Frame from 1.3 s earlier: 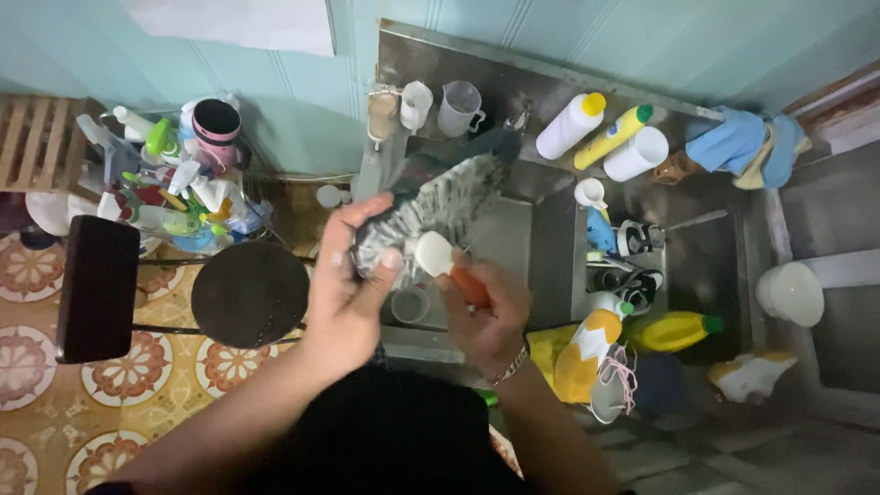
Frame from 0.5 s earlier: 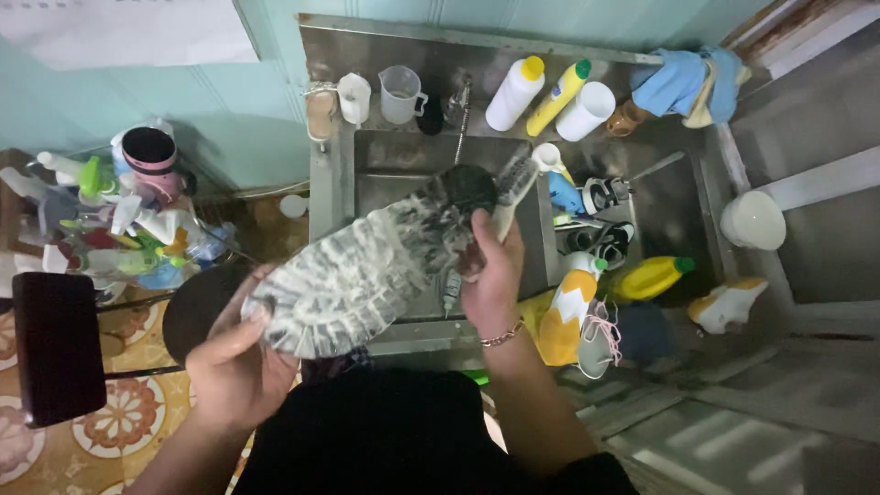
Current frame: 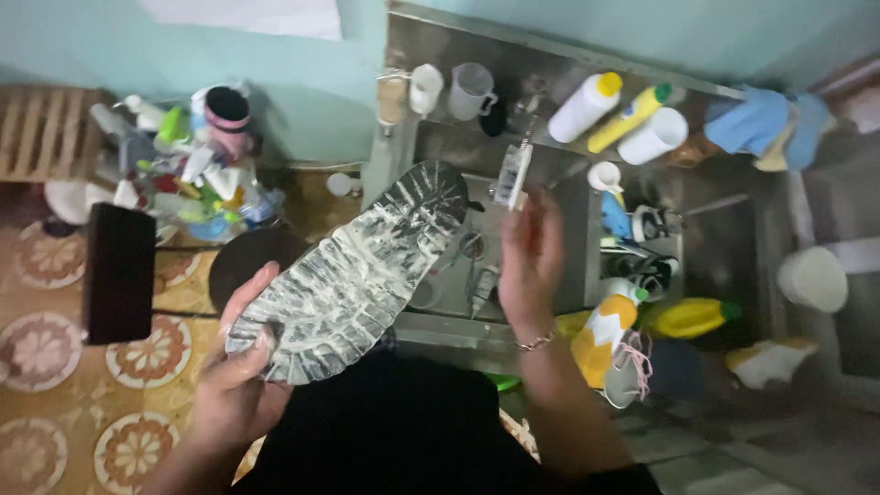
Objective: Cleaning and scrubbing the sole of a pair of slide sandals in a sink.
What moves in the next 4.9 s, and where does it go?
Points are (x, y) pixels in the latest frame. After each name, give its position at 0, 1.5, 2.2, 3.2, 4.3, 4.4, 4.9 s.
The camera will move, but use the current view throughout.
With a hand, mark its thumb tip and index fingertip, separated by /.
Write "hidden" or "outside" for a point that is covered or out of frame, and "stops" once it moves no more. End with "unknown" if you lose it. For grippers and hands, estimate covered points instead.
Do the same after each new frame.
black slide sandal with green and red strap: (352, 275) (326, 259) (343, 270) (349, 278) (382, 262) (382, 241) (418, 239)
white scrub brush with orange handle: (517, 186) (368, 224) (363, 241) (376, 247) (408, 226) (391, 260) (544, 161)
left hand: (266, 334)/(277, 266) (221, 194)/(267, 155) (234, 195)/(301, 180) (243, 203)/(307, 192) (311, 184)/(359, 190) (321, 182)/(365, 186) (383, 217)/(362, 197)
right hand: (503, 216)/(510, 191) (380, 232)/(392, 194) (362, 256)/(384, 241) (365, 259)/(382, 235) (399, 250)/(415, 240) (397, 257)/(415, 243) (543, 171)/(558, 128)

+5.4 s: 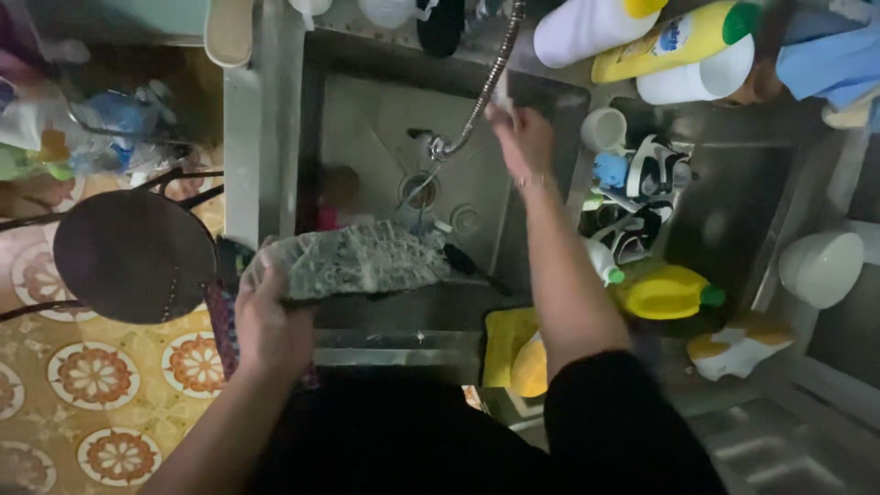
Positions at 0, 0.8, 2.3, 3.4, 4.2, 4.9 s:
black slide sandal with green and red strap: (355, 261) (421, 203) (330, 227) (147, 426) outside (200, 492)
white scrub brush with orange handle: (502, 99) (504, 160) (466, 229) (453, 268) (469, 369) outside
flexible metal faucet hose: (490, 85) (488, 130) (466, 123) stops
left hand: (272, 255)/(282, 235) (405, 214)/(401, 193) (321, 243)/(300, 208) outside outside outside/(38, 387)
right hand: (486, 111)/(500, 122) (457, 167)/(483, 174) (462, 246)/(468, 238) (438, 284)/(430, 277) (454, 399)/(450, 371) outside

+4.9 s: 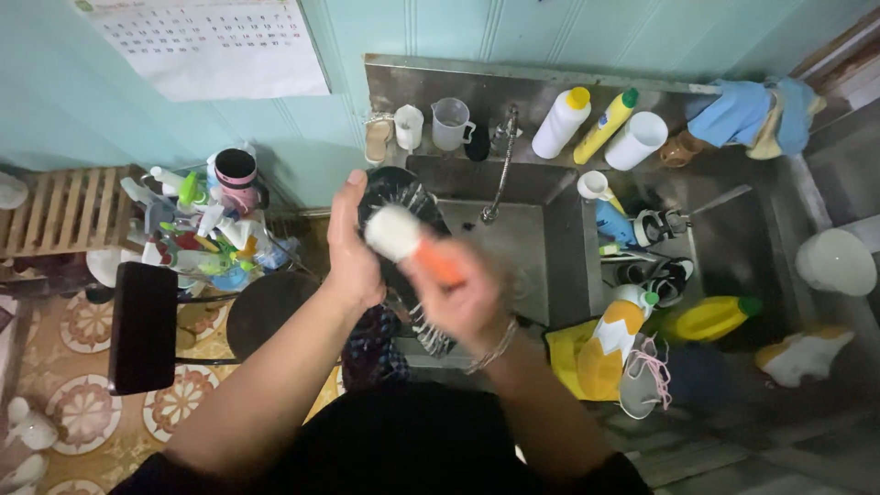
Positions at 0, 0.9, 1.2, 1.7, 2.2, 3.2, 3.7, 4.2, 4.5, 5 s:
black slide sandal with green and red strap: (410, 264) (411, 275) (408, 285) (410, 295) (411, 286) (410, 283) (420, 295) (417, 296) (397, 266) (399, 262)
white scrub brush with orange handle: (417, 249) (436, 255) (436, 257) (403, 277) (460, 244) (397, 303) (446, 227) (458, 224) (436, 257) (418, 286)
left hand: (364, 194)/(375, 179) (366, 199)/(404, 207) (361, 208)/(400, 213) (365, 212)/(407, 217) (363, 200)/(406, 208) (370, 207)/(419, 220) (377, 215)/(418, 216) (370, 215)/(411, 214) (350, 203)/(395, 192) (321, 222)/(373, 195)
right hand: (409, 259)/(425, 242) (420, 274)/(437, 258) (421, 273)/(437, 261) (422, 269)/(437, 249) (434, 270)/(455, 249) (415, 287)/(435, 269) (436, 235)/(457, 224) (426, 258)/(447, 241) (411, 273)/(438, 256) (415, 282)/(439, 264)

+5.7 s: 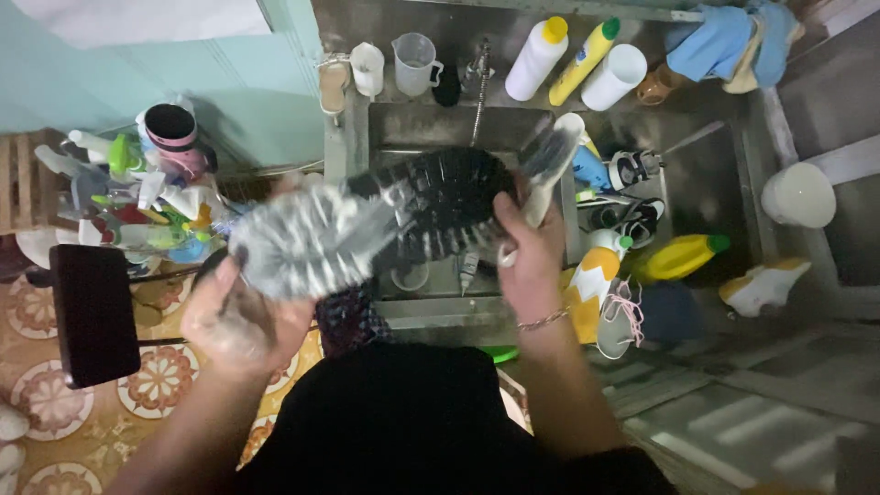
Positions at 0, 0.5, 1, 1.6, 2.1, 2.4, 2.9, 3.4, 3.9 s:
black slide sandal with green and red strap: (371, 223) (371, 283) (360, 285) (366, 298) (375, 298) (376, 303) (367, 284) (373, 285) (371, 278)
white scrub brush with orange handle: (542, 186) (486, 157) (383, 248) (386, 258) (444, 192) (432, 196) (418, 201) (400, 242) (389, 246)
left hand: (205, 264)/(282, 190) (300, 371)/(362, 247) (310, 361)/(363, 256) (315, 371)/(381, 271) (320, 374)/(377, 264) (322, 378)/(379, 266) (339, 366)/(367, 263) (342, 376)/(366, 264) (332, 374)/(364, 251)
right hand: (497, 203)/(508, 170) (447, 188)/(470, 147) (410, 253)/(425, 235) (405, 259)/(431, 238) (424, 242)/(450, 226) (411, 237)/(438, 229) (402, 230)/(415, 229) (407, 239)/(426, 243) (410, 236)/(427, 237)

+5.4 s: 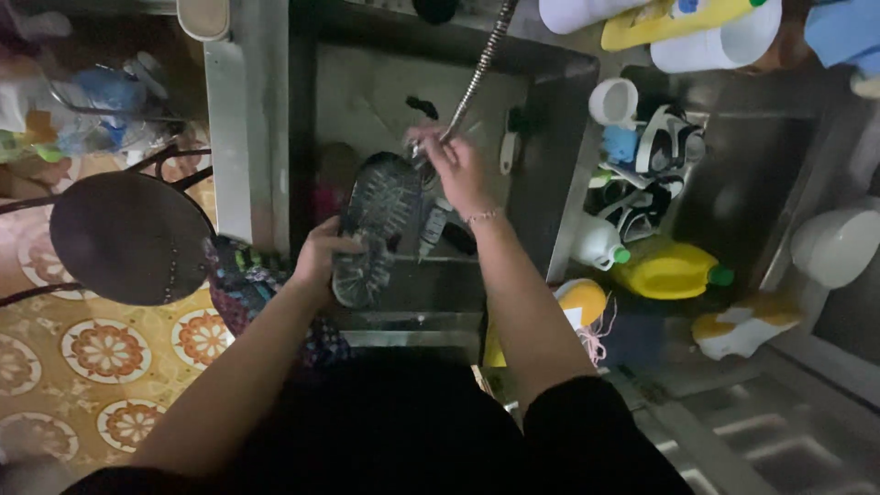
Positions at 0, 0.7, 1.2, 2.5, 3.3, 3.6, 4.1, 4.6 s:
black slide sandal with green and red strap: (377, 228) (413, 165) (394, 172) (415, 223) (350, 267) (365, 259) (394, 229) (374, 251)
flexible metal faucet hose: (477, 77) (486, 105) (489, 110) (509, 106) (516, 71) (516, 71) (488, 84) (497, 76)
left hand: (357, 245)/(366, 219) (395, 173)/(392, 171) (396, 175)/(410, 191) (409, 223)/(411, 232) (328, 285)/(317, 261) (346, 271)/(344, 253) (385, 232)/(392, 228) (360, 266)/(365, 247)
right hand: (423, 144)/(419, 138) (439, 175)/(430, 168) (437, 186)/(432, 174) (463, 180)/(462, 171) (444, 149)/(446, 151) (481, 130)/(452, 147) (446, 165)/(405, 176) (493, 141)/(436, 144)

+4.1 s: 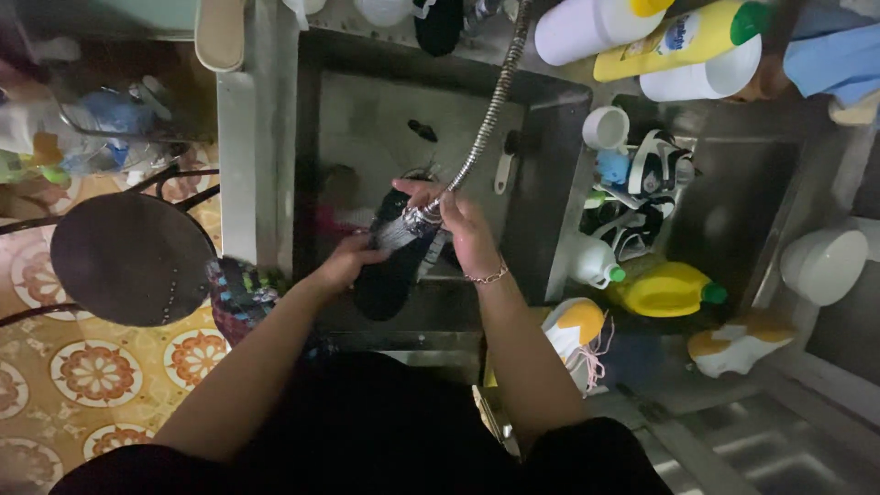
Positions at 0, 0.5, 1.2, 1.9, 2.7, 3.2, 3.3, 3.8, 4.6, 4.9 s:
black slide sandal with green and red strap: (396, 250) (378, 272) (426, 237) (292, 257) (196, 318) outside outside outside outside outside
flexible metal faucet hose: (491, 115) (497, 107) (498, 118) (479, 98) stops
multicolored patterned cloth: (247, 297) (247, 297) (247, 297) (247, 297) (294, 383) outside outside outside outside outside
left hand: (388, 254)/(393, 249) (364, 287)/(368, 268) (390, 275)/(403, 243) (292, 326)/(285, 289) (228, 377)/(148, 348) outside outside outside outside outside
right hand: (452, 191)/(411, 200) (494, 168)/(439, 170) (448, 197)/(440, 183) outside (350, 327)/(348, 304) (129, 433)/(138, 390) (66, 460)/(78, 436) outside outside outside

